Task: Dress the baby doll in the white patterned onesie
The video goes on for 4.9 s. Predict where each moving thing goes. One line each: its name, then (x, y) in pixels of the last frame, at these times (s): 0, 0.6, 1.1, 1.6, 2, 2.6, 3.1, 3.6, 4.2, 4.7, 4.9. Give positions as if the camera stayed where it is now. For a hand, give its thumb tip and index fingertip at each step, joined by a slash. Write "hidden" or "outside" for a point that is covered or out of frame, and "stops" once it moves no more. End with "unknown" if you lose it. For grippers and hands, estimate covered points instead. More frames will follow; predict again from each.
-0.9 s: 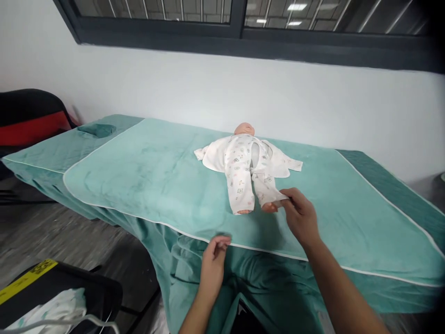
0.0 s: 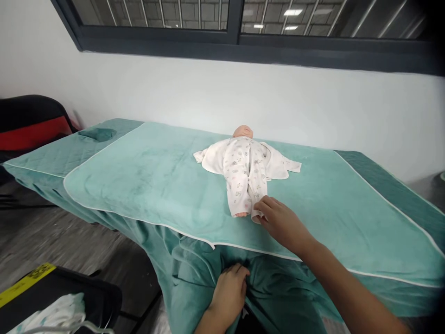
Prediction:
white patterned baby pants: (247, 184) (246, 183) (247, 187) (246, 189) (251, 185) (246, 188) (244, 197) stops
left hand: (241, 280)/(251, 278) (242, 282)/(250, 282) (238, 274)/(252, 263) (228, 184)/(229, 174) (237, 178)/(236, 167) (229, 174)/(228, 177) (217, 176)/(223, 176) (215, 174)/(220, 172) (213, 174)/(218, 172) (208, 165)/(202, 162) (212, 157)/(212, 158)
right hand: (256, 216)/(256, 216) (246, 214)/(244, 211) (273, 184)/(270, 186) (258, 180)/(255, 174) (260, 174)/(257, 176) (259, 177)/(259, 183) (283, 176)/(276, 172) (279, 160)/(283, 155) (256, 139)/(250, 137) (255, 143)/(254, 142) (255, 141)/(253, 141)

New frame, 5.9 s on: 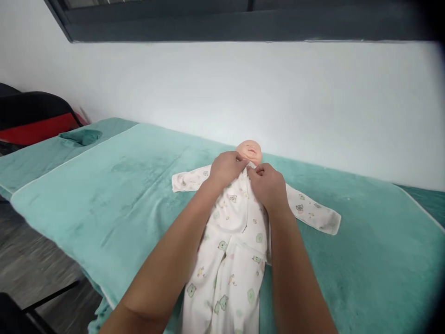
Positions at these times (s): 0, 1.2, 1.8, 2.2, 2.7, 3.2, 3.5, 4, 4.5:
left hand: (247, 160)/(244, 167) (246, 159)/(247, 160) (247, 165)/(248, 159) (243, 165)/(245, 158) (241, 164)/(248, 164) (241, 166)/(244, 166) (240, 169)/(241, 174) (244, 174)/(242, 178) (246, 174)/(244, 176)
right hand: (250, 168)/(255, 176) (248, 164)/(249, 163) (242, 172)/(245, 165) (243, 166)/(246, 163) (253, 167)/(252, 164) (255, 169)/(250, 167) (240, 176)/(252, 183) (250, 174)/(255, 181) (248, 172)/(249, 176)

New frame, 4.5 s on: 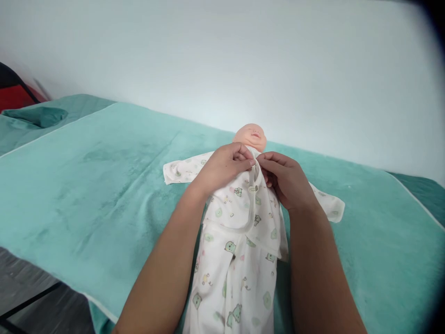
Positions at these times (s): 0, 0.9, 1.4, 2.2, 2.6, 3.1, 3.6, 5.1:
left hand: (256, 162)/(253, 165) (254, 165)/(256, 159) (253, 191)/(247, 190) (250, 195)/(250, 197) (255, 196)/(255, 195) (257, 195)/(254, 189) (256, 196)/(253, 189) (257, 191)/(257, 187)
right hand: (257, 160)/(258, 165) (256, 161)/(259, 165) (254, 203)/(256, 202) (252, 201)/(257, 202) (270, 197)/(272, 198) (260, 198)/(262, 196) (260, 197)/(260, 190) (253, 198)/(260, 192)

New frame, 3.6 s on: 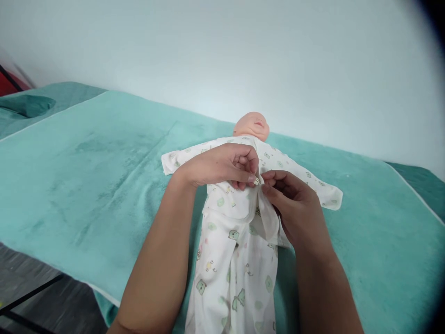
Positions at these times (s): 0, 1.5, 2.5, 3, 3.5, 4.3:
white patterned baby top: (247, 189) (246, 189) (246, 189) (246, 189) (247, 189) (237, 194)
left hand: (259, 183)/(255, 176) (259, 178)/(260, 174) (248, 181)/(255, 174) (250, 180)/(254, 171) (255, 181)/(261, 179) (205, 223)/(208, 216)
right hand: (262, 185)/(262, 178) (255, 185)/(262, 180) (252, 189)/(260, 177) (253, 188)/(262, 177) (258, 189)/(265, 178) (250, 251)/(254, 232)

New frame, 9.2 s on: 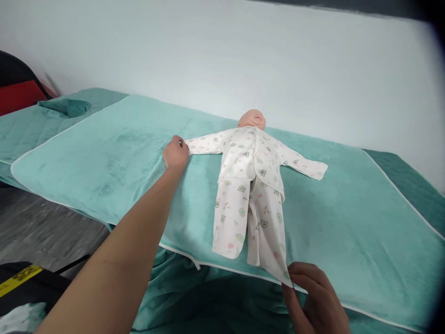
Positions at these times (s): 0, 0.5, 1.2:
left hand: (182, 145)/(183, 143) (182, 144)/(182, 143) (221, 162)/(221, 163)
right hand: (285, 283)/(286, 279) (287, 173)/(288, 179) (273, 168)/(269, 171)

